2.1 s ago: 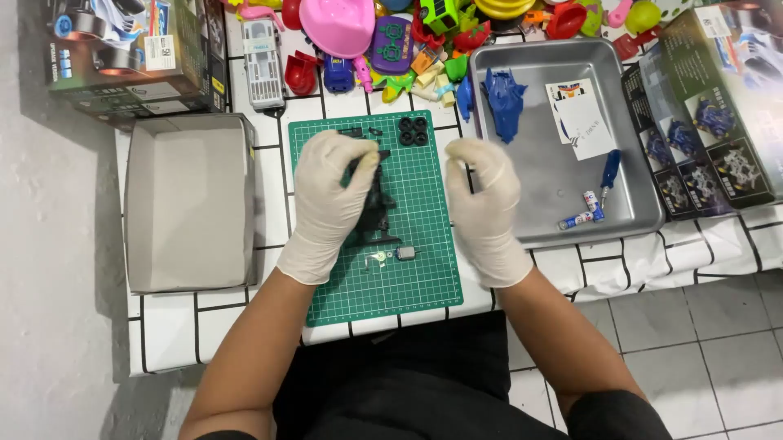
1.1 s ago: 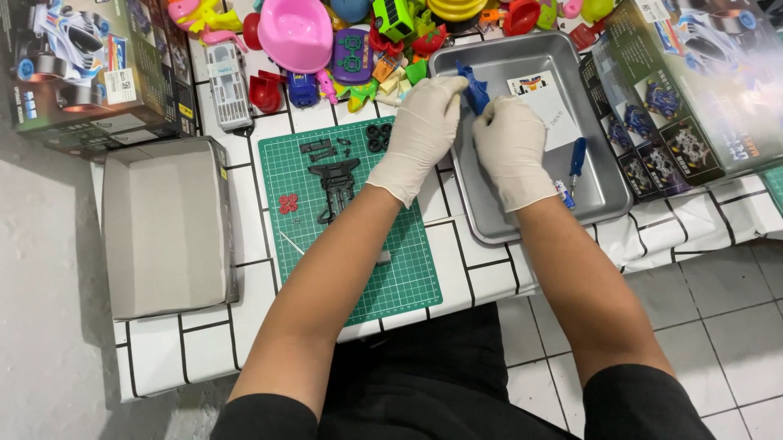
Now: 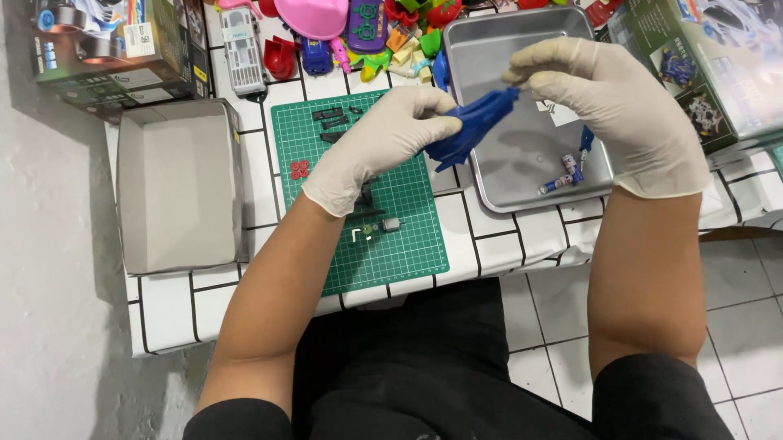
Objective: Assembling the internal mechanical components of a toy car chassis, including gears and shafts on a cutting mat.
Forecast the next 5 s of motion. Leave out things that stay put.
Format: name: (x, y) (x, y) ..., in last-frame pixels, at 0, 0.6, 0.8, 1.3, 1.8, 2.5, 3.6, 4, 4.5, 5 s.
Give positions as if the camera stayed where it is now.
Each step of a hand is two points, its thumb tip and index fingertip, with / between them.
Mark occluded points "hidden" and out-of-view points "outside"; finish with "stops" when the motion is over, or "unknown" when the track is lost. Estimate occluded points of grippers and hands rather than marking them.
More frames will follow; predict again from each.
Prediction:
blue toy car body shell: (471, 126) (395, 167) (396, 171) (403, 163) (398, 161) (388, 162) (383, 157) (381, 159) stops
left hand: (458, 126)/(447, 137) (395, 167)/(398, 168) (396, 172)/(400, 173) (405, 172)/(412, 168) (305, 148)/(299, 130) (289, 164)/(293, 153) (290, 165)/(287, 147) (291, 165)/(252, 130) (281, 169)/(202, 144) (305, 112)/(291, 147)
right hand: (530, 83)/(511, 67) (407, 224)/(424, 164) (405, 223)/(421, 168) (408, 211)/(427, 165) (412, 197)/(419, 159) (404, 197)/(408, 163) (388, 195)/(381, 166) (395, 188)/(388, 157) (419, 169)/(418, 126) (397, 70)/(394, 92)

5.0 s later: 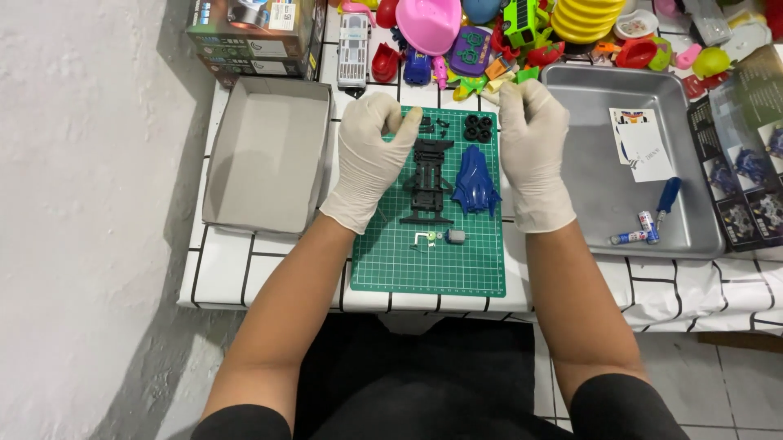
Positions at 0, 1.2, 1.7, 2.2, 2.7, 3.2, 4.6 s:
left hand: (421, 104)/(397, 133) (405, 115)/(410, 117) (402, 114)/(408, 118) (400, 119)/(409, 122) (408, 122)/(415, 126) (430, 131)/(433, 128) (439, 140)/(443, 130)
right hand: (508, 88)/(499, 108) (452, 126)/(447, 125) (416, 209)/(425, 204) (420, 241)/(429, 243) (426, 227)/(435, 232) (445, 141)/(442, 143) (444, 139)/(444, 136)

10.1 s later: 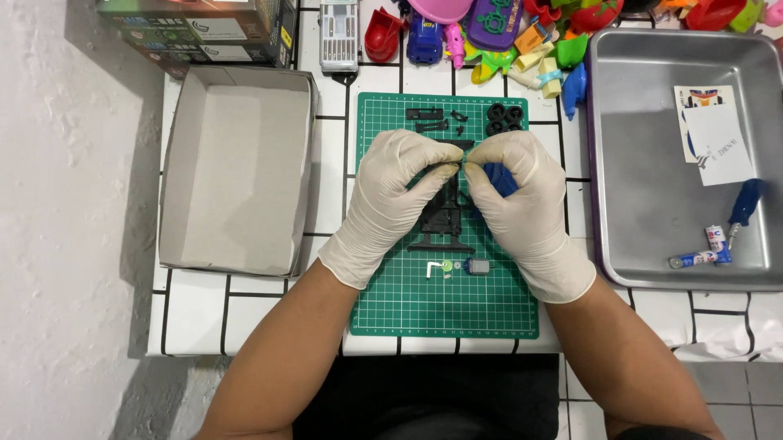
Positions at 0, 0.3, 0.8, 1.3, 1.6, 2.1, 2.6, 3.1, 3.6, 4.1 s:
left hand: (455, 164)/(463, 156) (431, 164)/(438, 145) (428, 186)/(427, 158) (429, 186)/(428, 159) (428, 185)/(429, 164) (429, 184)/(432, 163) (430, 184)/(431, 161) (430, 185)/(432, 160) (422, 151)/(428, 131) (424, 141)/(429, 135)
right hand: (469, 161)/(469, 164) (468, 158)/(468, 160) (454, 167)/(461, 169) (454, 167)/(459, 170) (453, 168)/(458, 171) (457, 175)/(456, 169) (455, 174)/(453, 169) (455, 172)/(453, 166) (486, 136)/(480, 128) (464, 127)/(466, 123)

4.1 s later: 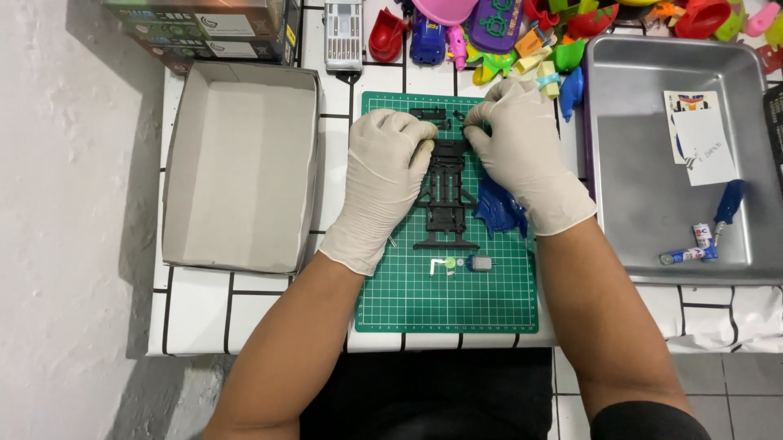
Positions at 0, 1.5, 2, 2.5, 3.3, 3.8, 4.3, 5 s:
black toy car chassis: (447, 194) (447, 194) (447, 192) (446, 193) (445, 190) (445, 181) (441, 178) (439, 179)
left hand: (431, 141)/(435, 135) (448, 143)/(448, 143) (444, 179)/(424, 127) (433, 180)/(422, 125) (444, 181)/(426, 123) (438, 153)/(441, 150) (435, 153)/(435, 146) (434, 153)/(433, 145)
right hand: (467, 128)/(469, 124) (456, 145)/(458, 141) (460, 158)/(463, 162) (465, 159)/(461, 159) (462, 161)/(462, 165) (465, 156)/(465, 157) (463, 151)/(463, 150) (454, 148)/(455, 146)

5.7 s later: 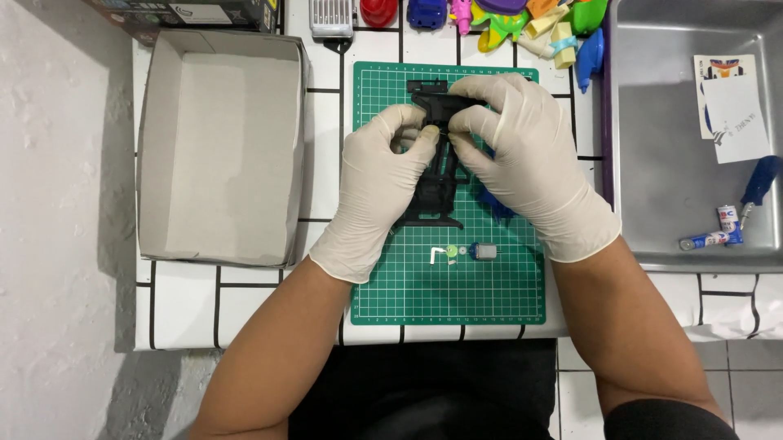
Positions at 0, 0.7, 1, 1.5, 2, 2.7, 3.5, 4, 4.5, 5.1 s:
black toy car chassis: (439, 160) (438, 159) (438, 160) (435, 163) (439, 172) (441, 183) stops
left hand: (433, 133)/(433, 123) (432, 129)/(433, 124) (431, 131)/(432, 122) (427, 133)/(427, 125) (404, 122)/(408, 115) (425, 141)/(421, 113) (431, 144)/(424, 110) (404, 114)/(411, 101) (411, 83)/(414, 68) (413, 92)/(417, 90)
right hand: (457, 126)/(458, 124) (454, 141)/(458, 123) (454, 135)/(459, 124) (452, 138)/(454, 128) (454, 146)/(456, 137) (458, 158)/(453, 144) (457, 161)/(450, 143) (490, 98)/(481, 90) (461, 94)/(442, 89) (461, 96)/(446, 84)

